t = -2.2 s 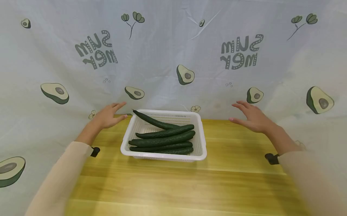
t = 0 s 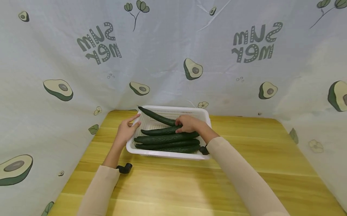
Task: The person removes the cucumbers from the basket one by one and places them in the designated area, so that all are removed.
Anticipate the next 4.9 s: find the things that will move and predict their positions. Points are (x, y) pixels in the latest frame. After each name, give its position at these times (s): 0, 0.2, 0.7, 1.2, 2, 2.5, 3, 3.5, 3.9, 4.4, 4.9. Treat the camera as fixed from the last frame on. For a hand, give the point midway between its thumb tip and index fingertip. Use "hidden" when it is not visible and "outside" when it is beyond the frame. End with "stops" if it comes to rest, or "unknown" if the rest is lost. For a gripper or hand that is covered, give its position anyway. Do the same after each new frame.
dark green cucumber: (171, 130) (171, 131) (171, 131) (171, 124) (186, 119) (205, 119) (226, 121) (243, 127) (245, 128) stops
right hand: (182, 130) (181, 131) (180, 131) (180, 125) (199, 119) (218, 120) (238, 123) (254, 129) (252, 129) (251, 128) (248, 123)

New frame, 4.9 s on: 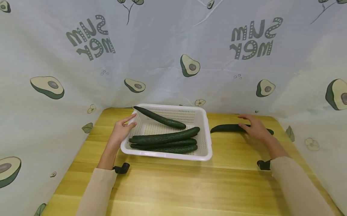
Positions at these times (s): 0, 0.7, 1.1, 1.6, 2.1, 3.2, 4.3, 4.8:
tapered dark green cucumber: (159, 119) (159, 119) (159, 119) (159, 119) (159, 119) (158, 120) (169, 105) (193, 106)
right hand: (245, 121) (221, 107) (203, 105) (184, 105) (172, 114) (170, 124) (189, 107) (213, 109)

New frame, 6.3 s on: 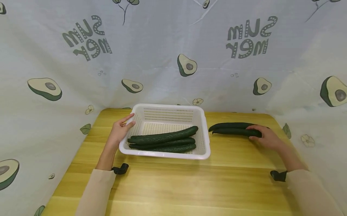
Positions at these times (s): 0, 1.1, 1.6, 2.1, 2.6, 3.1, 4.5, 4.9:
long dark green cucumber: (164, 137) (164, 137) (164, 137) (164, 137) (164, 137) (164, 137) (170, 129) (181, 125)
right hand: (255, 134) (250, 125) (230, 113) (203, 115) (187, 125) (177, 134) (182, 129) (193, 126)

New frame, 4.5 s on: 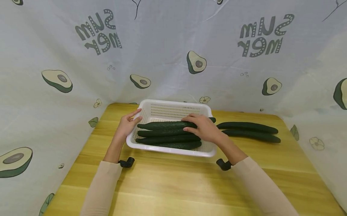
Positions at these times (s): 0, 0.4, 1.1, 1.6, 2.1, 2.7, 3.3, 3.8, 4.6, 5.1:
long dark green cucumber: (177, 125) (188, 123) (212, 124) (229, 128) (246, 132) (258, 139) (255, 143) (253, 141) stops
right hand: (189, 126) (200, 124) (224, 126) (239, 130) (256, 134) (270, 143) (263, 145) (262, 143) (255, 135) (241, 125)

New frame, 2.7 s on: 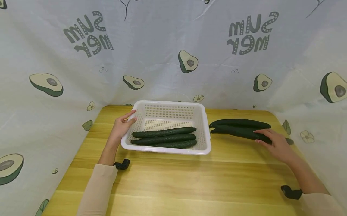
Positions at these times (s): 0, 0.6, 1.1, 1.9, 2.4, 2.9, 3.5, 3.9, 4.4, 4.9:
long dark green cucumber: (250, 134) (247, 138) (245, 137) stops
right hand: (263, 138) (256, 140) (255, 138) (248, 131) (234, 121) (211, 119) (189, 122) (181, 126) (179, 129) (180, 132)

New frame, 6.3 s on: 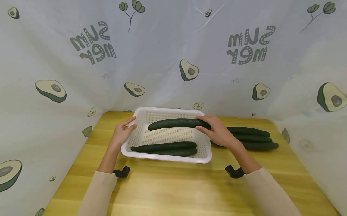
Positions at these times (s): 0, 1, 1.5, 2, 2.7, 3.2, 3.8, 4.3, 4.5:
curved dark green cucumber: (184, 122) (235, 130) (250, 145) (248, 150) stops
right hand: (203, 123) (254, 133) (269, 148) (262, 152) (260, 152) (243, 137) (215, 131) (190, 134) (184, 135)

